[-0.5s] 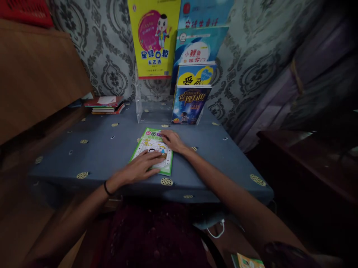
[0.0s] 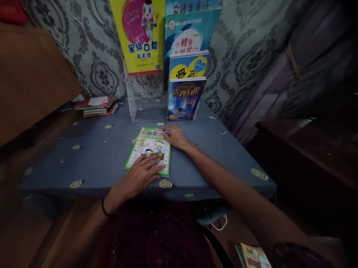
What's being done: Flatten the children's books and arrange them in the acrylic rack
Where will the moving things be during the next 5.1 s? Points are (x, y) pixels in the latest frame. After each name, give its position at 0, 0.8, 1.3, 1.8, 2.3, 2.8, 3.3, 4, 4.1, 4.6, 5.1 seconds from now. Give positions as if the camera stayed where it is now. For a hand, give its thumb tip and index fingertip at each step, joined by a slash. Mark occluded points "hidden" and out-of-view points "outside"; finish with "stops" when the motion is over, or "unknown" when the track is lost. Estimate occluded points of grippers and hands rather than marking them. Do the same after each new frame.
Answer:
green children's picture book: (150, 150) (145, 148) (151, 147) (146, 151) (143, 149) (145, 146) stops
left hand: (159, 176)/(165, 168) (146, 137)/(149, 134) (155, 130)/(155, 130) (154, 131)/(157, 127) (160, 133)/(163, 129) (163, 138)/(171, 136) (168, 142)/(173, 140) (126, 139)/(133, 135) (124, 140)/(131, 136) stops
right hand: (163, 133)/(161, 130) (156, 132)/(149, 130) (158, 129)/(152, 125) (166, 134)/(159, 128) (168, 134)/(160, 127) (172, 130)/(162, 123) (168, 129)/(162, 125) (161, 135)/(157, 135) (152, 138)/(146, 139) (119, 157)/(115, 158) (122, 167)/(118, 160)

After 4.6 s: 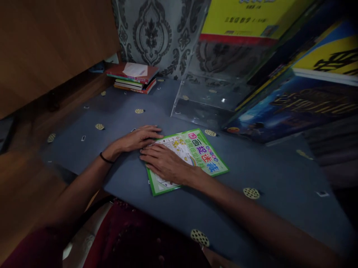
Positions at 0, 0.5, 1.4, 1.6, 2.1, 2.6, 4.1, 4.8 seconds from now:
green children's picture book: (181, 159) (182, 159) (178, 159) (175, 160) (179, 160) (178, 167) (180, 161) (178, 163)
left hand: (155, 142)/(163, 138) (156, 141)/(164, 138) (152, 144)/(158, 142) (152, 145)/(157, 144) (156, 153)/(157, 143) (156, 164)/(148, 166) (199, 188)/(210, 184) (185, 219)/(199, 220)
right hand: (144, 165)/(138, 161) (145, 184)/(141, 169) (213, 172)/(211, 160) (216, 172)/(214, 161) (216, 171)/(213, 162) (216, 157)/(206, 148) (217, 157)/(206, 147) (213, 160)/(202, 148)

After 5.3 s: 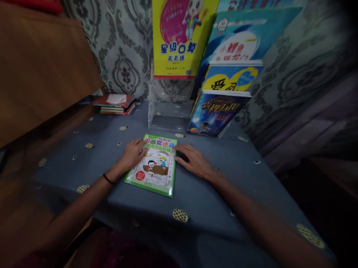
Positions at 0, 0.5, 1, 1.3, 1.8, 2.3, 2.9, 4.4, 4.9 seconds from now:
left hand: (145, 148)/(147, 142) (145, 149)/(148, 143) (146, 139)/(149, 140) (147, 140)/(150, 140) (160, 142)/(165, 142) (172, 151)/(177, 152) (172, 174)/(177, 177) (145, 139)/(151, 140) (150, 145)/(153, 140)
right hand: (175, 157)/(171, 150) (173, 157)/(170, 152) (145, 152)/(143, 142) (159, 151)/(158, 142) (181, 141)/(174, 135) (181, 143)/(173, 137) (178, 145)/(172, 139) (132, 195)/(128, 178) (165, 172)/(164, 157)

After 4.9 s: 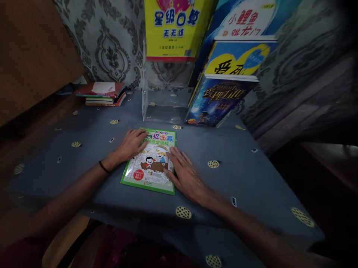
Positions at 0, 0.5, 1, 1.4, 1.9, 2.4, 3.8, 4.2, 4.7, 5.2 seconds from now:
green children's picture book: (152, 159) (153, 158) (153, 158) (158, 156) (164, 131) (161, 134) (158, 120) (157, 117) (153, 114) outside
left hand: (147, 141)/(149, 135) (156, 158)/(159, 147) (140, 138)/(137, 128) (146, 135)/(148, 132) (135, 102)/(142, 106) (135, 121)/(142, 125) (132, 117)/(135, 126) (132, 114)/(129, 124) (129, 113)/(127, 121) outside
right hand: (165, 169)/(163, 153) (165, 168)/(164, 151) (164, 159)/(163, 146) (169, 151)/(174, 134) (186, 126)/(174, 122) (184, 139)/(173, 134) (185, 113)/(181, 126) (181, 107)/(178, 112) (178, 105)/(170, 107) outside

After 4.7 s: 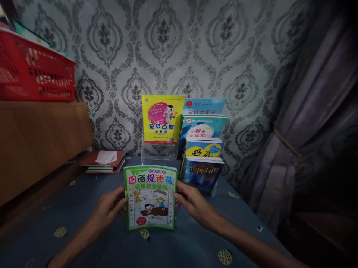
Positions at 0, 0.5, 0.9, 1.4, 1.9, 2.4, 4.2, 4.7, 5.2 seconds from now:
green children's picture book: (150, 199) (159, 128) (165, 135) (162, 167) (160, 191) (160, 172) (163, 126) (162, 125) (163, 130)
left hand: (129, 197)/(126, 204) (134, 133)/(133, 135) (141, 138)/(141, 139) unknown
right hand: (170, 193)/(164, 192) (179, 130)/(173, 122) (186, 137)/(180, 131) unknown

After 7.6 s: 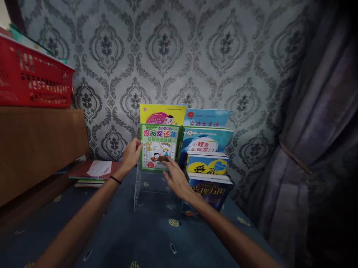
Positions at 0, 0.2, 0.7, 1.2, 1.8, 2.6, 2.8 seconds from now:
left hand: (141, 145)/(141, 146) (141, 146)/(141, 146) (140, 146)/(140, 146) (141, 150)/(140, 145) (140, 147)/(140, 148) (138, 152)/(137, 153) (138, 154)/(137, 154)
right hand: (164, 171)/(160, 161) (165, 171)/(160, 161) (165, 171)/(160, 161) (166, 171)/(161, 161) (165, 171)/(159, 163) (165, 176)/(158, 168) (165, 177)/(159, 169)

